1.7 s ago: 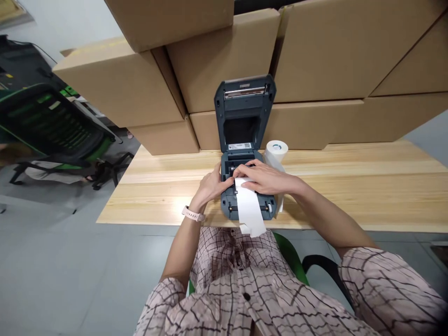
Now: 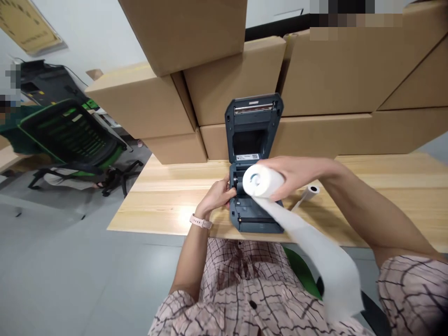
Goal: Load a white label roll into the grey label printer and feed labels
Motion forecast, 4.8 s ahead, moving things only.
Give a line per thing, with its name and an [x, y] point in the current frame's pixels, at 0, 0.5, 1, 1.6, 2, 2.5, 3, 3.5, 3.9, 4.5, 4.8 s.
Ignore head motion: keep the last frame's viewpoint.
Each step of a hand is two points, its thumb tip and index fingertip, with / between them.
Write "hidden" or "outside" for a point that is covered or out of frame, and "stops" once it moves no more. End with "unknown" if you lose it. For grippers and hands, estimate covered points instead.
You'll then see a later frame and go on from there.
grey label printer: [251, 159] [250, 159] [252, 161] [250, 163] [251, 164] [253, 161] [250, 163] [256, 190] [255, 193] [258, 193] [259, 194]
large white label roll: [262, 181] [248, 182] [248, 184] [251, 183] stops
left hand: [237, 192]/[241, 184] [235, 192]/[239, 183] [234, 191]/[239, 182] [236, 191]/[239, 179] [235, 188]/[234, 177] [232, 192]/[217, 178] [213, 222]/[213, 218] [240, 201]/[223, 183] [243, 205]/[232, 187] [261, 250]/[256, 253] [254, 245]/[252, 259]
right hand: [273, 198]/[257, 179] [252, 196]/[248, 180] [250, 197]/[246, 182] [250, 227]/[244, 207] [247, 237]/[243, 214] [257, 245]/[248, 222] [297, 87]/[259, 104] [273, 199]/[257, 186] [272, 202]/[261, 190] [273, 202]/[265, 190] [271, 207]/[259, 203]

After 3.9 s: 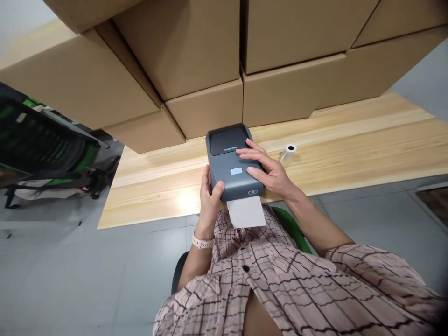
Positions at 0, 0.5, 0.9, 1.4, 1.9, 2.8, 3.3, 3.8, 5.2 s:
grey label printer: [234, 163] [235, 163] [234, 163] [233, 163] [234, 153] [227, 135] stops
large white label roll: [230, 155] [230, 155] [230, 155] [230, 155] [230, 155] [230, 155] [230, 155] [276, 116] [260, 130]
small white label roll: [288, 152] [288, 152] [288, 152] [288, 152] [288, 152] hidden hidden hidden [331, 207]
left hand: [222, 178]/[211, 163] [243, 213]/[242, 217] [236, 211]/[238, 223] [225, 194]/[207, 174] [202, 183]/[202, 156] [217, 165]/[213, 155] [215, 167]/[217, 157] [214, 167]/[218, 160] [215, 167]/[220, 160]
right hand: [247, 168]/[236, 159] [248, 168]/[239, 158] [247, 173]/[237, 172] [257, 178]/[250, 160] [272, 174]/[262, 136] [230, 111]/[228, 99] [232, 166]/[216, 146] [268, 120]/[268, 95] [281, 202]/[251, 196]

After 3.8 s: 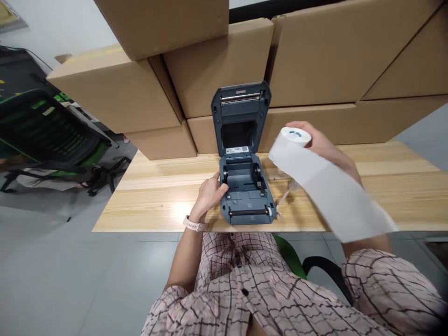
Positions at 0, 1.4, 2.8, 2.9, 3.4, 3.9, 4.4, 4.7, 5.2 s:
large white label roll: [291, 148] [274, 160] stops
small white label roll: hidden [351, 254] [242, 188] stops
left hand: [224, 186]/[227, 179] [224, 186]/[229, 180] [233, 182]/[228, 165] [233, 182]/[228, 166] [233, 182]/[230, 169] [233, 183]/[225, 163] [250, 208]/[258, 193] [250, 209]/[258, 193] [250, 213]/[257, 196]
right hand: [283, 151]/[285, 128] [297, 239]/[262, 224] [240, 188]/[236, 187] [243, 196]/[238, 195] [250, 210]/[239, 204] [249, 224]/[236, 218] [259, 201]/[251, 202] [246, 166]/[242, 161] [248, 167]/[243, 159]

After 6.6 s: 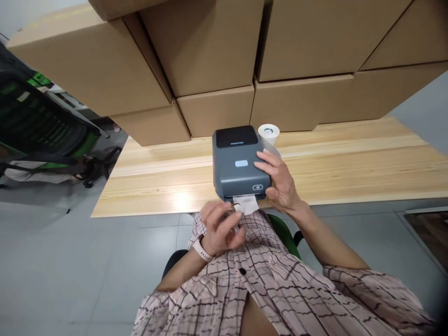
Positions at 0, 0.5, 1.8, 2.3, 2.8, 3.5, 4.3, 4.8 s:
grey label printer: [239, 163] [239, 165] [239, 163] [237, 140] [235, 136] stops
small white label roll: hidden hidden hidden hidden hidden [236, 168] [303, 161] [286, 163]
left hand: [242, 221]/[240, 207] [235, 179]/[213, 155] [250, 202]/[247, 217] unknown
right hand: [266, 193]/[254, 162] [265, 193]/[249, 171] [259, 190]/[250, 165] [258, 91]/[250, 56] [242, 106]/[240, 90] [235, 167]/[233, 168] [306, 163]/[293, 146] [282, 148]/[275, 125]

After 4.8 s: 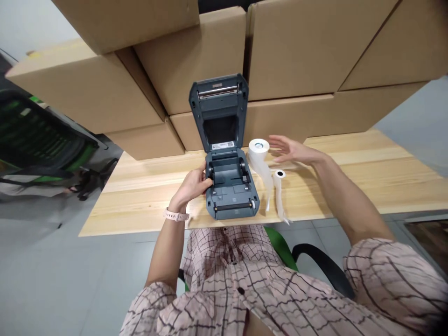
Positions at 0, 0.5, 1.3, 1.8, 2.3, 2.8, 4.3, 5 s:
grey label printer: [226, 152] [223, 153] [223, 151] [224, 153] [224, 151] [225, 151] [230, 182] [229, 180]
large white label roll: [258, 152] [244, 161] [225, 172] stops
left hand: [211, 183]/[216, 165] [211, 184]/[217, 169] [209, 183]/[214, 167] [211, 181]/[208, 162] [210, 179]/[209, 167] [211, 179]/[209, 167] [214, 202]/[192, 182] [214, 205]/[197, 188]

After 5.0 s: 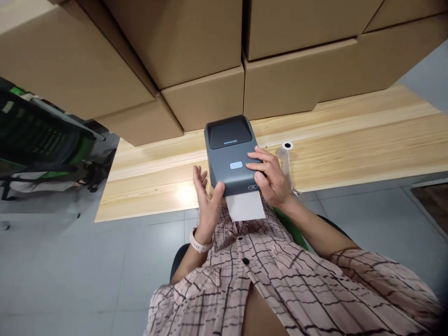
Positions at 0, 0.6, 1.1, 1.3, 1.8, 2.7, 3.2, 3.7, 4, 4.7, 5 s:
grey label printer: [233, 157] [231, 161] [234, 159] [233, 158] [225, 128] stops
large white label roll: [230, 149] [230, 149] [230, 149] [230, 149] [230, 149] [229, 151] [271, 114] [260, 126] stops
small white label roll: [286, 149] [286, 149] [286, 149] [286, 149] [286, 149] [286, 149] [286, 149] [286, 149] [291, 151] [226, 162] [227, 161]
left hand: [220, 184]/[200, 169] [225, 201]/[226, 215] [216, 192]/[206, 171] [209, 189]/[205, 167] [207, 152]/[200, 143] [213, 162]/[217, 155] [213, 163]/[217, 154] [213, 162]/[217, 154] [214, 162]/[219, 154] [218, 158]/[215, 141] [219, 157]/[213, 141]
right hand: [257, 173]/[244, 169] [239, 175]/[233, 170] [269, 174]/[261, 154] [278, 173]/[262, 149] [243, 69]/[244, 33] [230, 163]/[213, 140] [266, 121]/[263, 94] [281, 139]/[273, 118] [294, 159]/[282, 155] [227, 165]/[217, 158] [229, 164]/[222, 160]

